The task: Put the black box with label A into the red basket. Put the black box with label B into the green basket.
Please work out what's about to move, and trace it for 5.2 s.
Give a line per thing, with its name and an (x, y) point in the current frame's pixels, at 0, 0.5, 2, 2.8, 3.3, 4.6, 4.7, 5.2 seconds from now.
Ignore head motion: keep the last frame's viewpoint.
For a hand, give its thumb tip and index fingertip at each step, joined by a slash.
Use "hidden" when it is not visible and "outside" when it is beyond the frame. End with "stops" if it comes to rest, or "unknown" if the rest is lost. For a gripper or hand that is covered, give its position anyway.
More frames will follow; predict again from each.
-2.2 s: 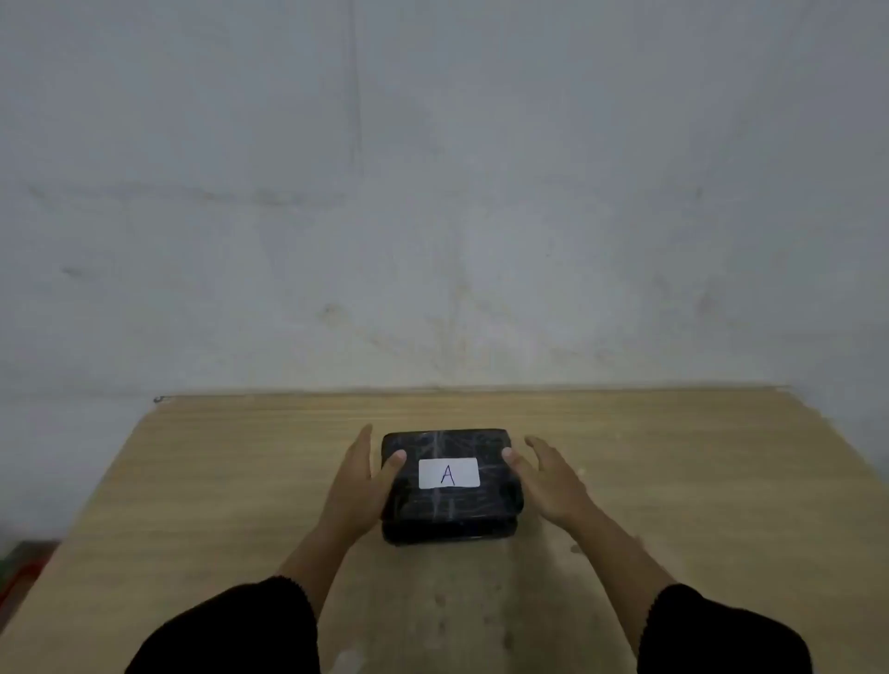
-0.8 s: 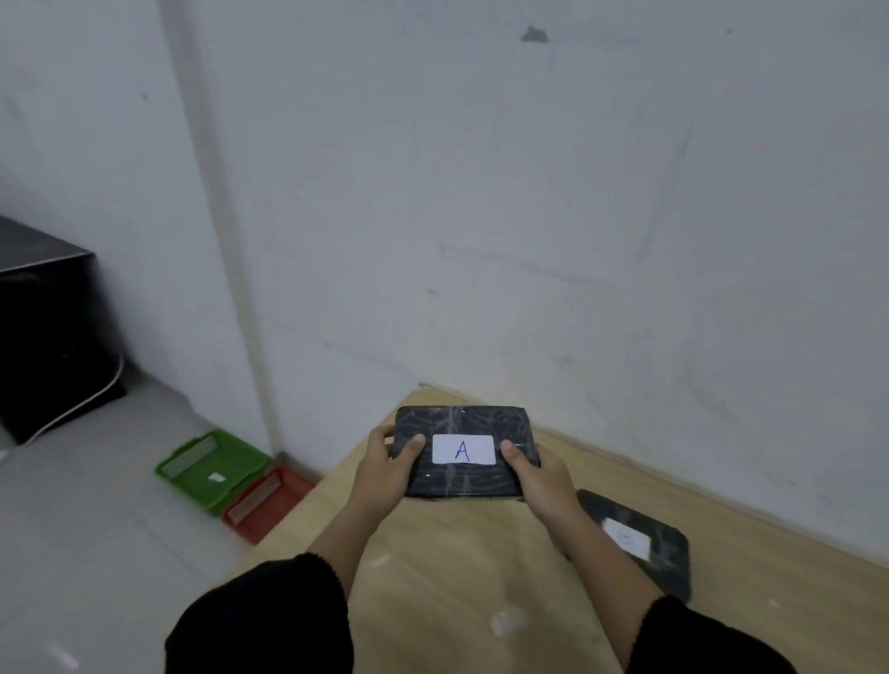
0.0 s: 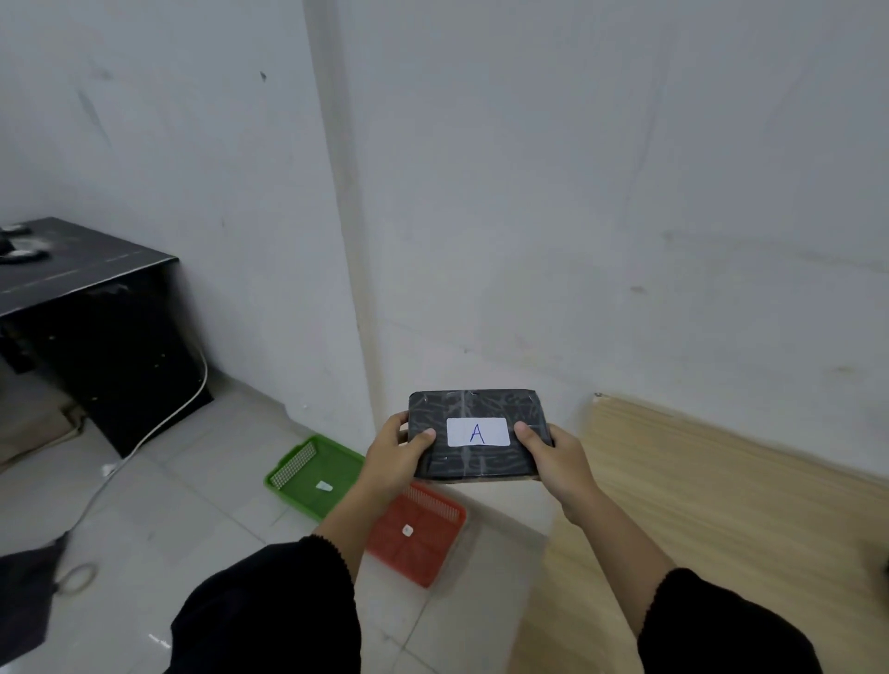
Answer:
black box with label A: (478, 434) (400, 365) (405, 452) (414, 510) (399, 504) stops
left hand: (431, 432)/(423, 416) (363, 356)/(363, 349) (381, 436)/(385, 435) (383, 487)/(384, 474) (382, 489)/(382, 475) (403, 289)/(414, 282) (414, 284)/(426, 277) (561, 384)/(575, 361)
right hand: (516, 424)/(512, 434) (426, 358)/(425, 368) (417, 450)/(417, 454) (423, 511)/(426, 515) (411, 507)/(414, 512) (443, 294)/(476, 300) (452, 290)/(489, 296) (636, 401)/(705, 406)

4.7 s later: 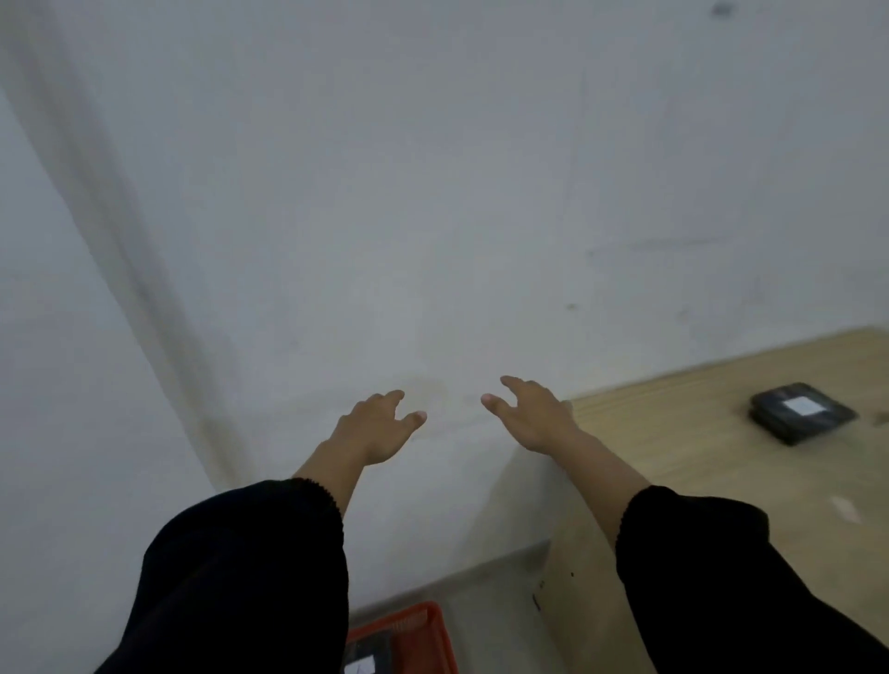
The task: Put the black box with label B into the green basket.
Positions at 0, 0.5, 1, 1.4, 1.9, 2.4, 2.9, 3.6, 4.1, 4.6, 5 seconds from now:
black box with label B: (802, 411) (802, 411) (802, 411) (802, 411) (802, 411) (800, 410) (803, 374) (781, 464) (616, 571) (361, 597) (206, 638)
left hand: (424, 409)/(401, 390) (752, 438)/(698, 405) outside (887, 364)/(835, 347) (805, 371)/(757, 361) (777, 407)/(746, 410) (779, 374)/(749, 369) (768, 487)/(718, 479) (600, 613)/(541, 605) (320, 641)/(267, 630) (146, 673)/(116, 647)
right hand: (485, 392)/(503, 375) (847, 419)/(840, 392) outside outside (857, 359)/(844, 352) (816, 394)/(810, 406) (812, 367)/(802, 366) (782, 449)/(761, 437) (620, 544)/(600, 520) (379, 570)/(385, 547) (235, 614)/(265, 586)

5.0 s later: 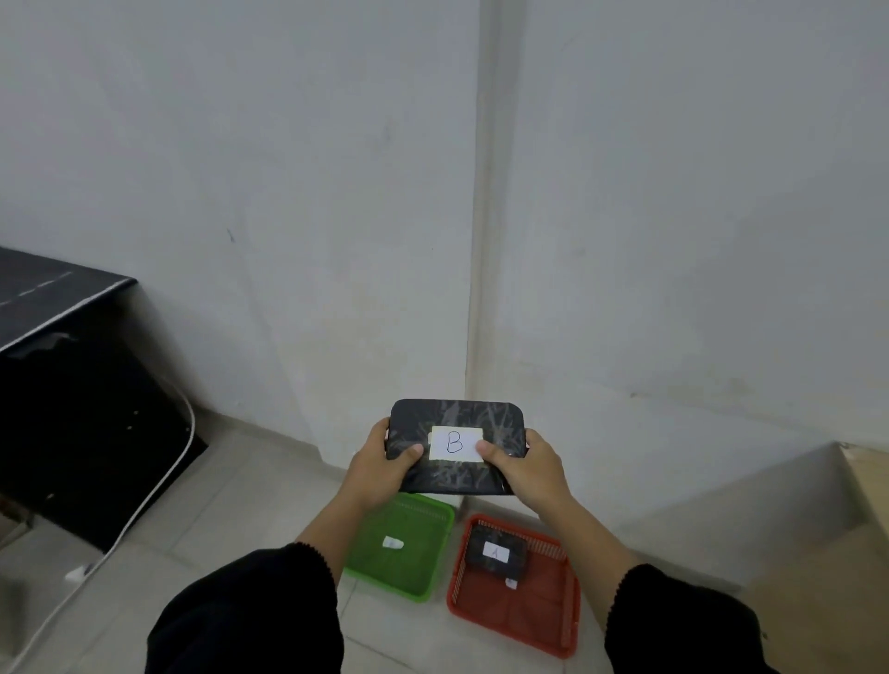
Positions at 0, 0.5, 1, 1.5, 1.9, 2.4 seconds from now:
black box with label B: (456, 446) (378, 395) (359, 414) (381, 485) (392, 516) (381, 514)
left hand: (419, 444)/(402, 418) (348, 390)/(341, 371) (332, 405)/(337, 389) (357, 479)/(355, 465) (359, 498)/(358, 486) (359, 504)/(356, 488)
right hand: (478, 443)/(498, 438) (395, 393)/(419, 395) (370, 416)/(389, 422) (389, 486)/(403, 491) (396, 517)/(411, 522) (388, 515)/(400, 519)

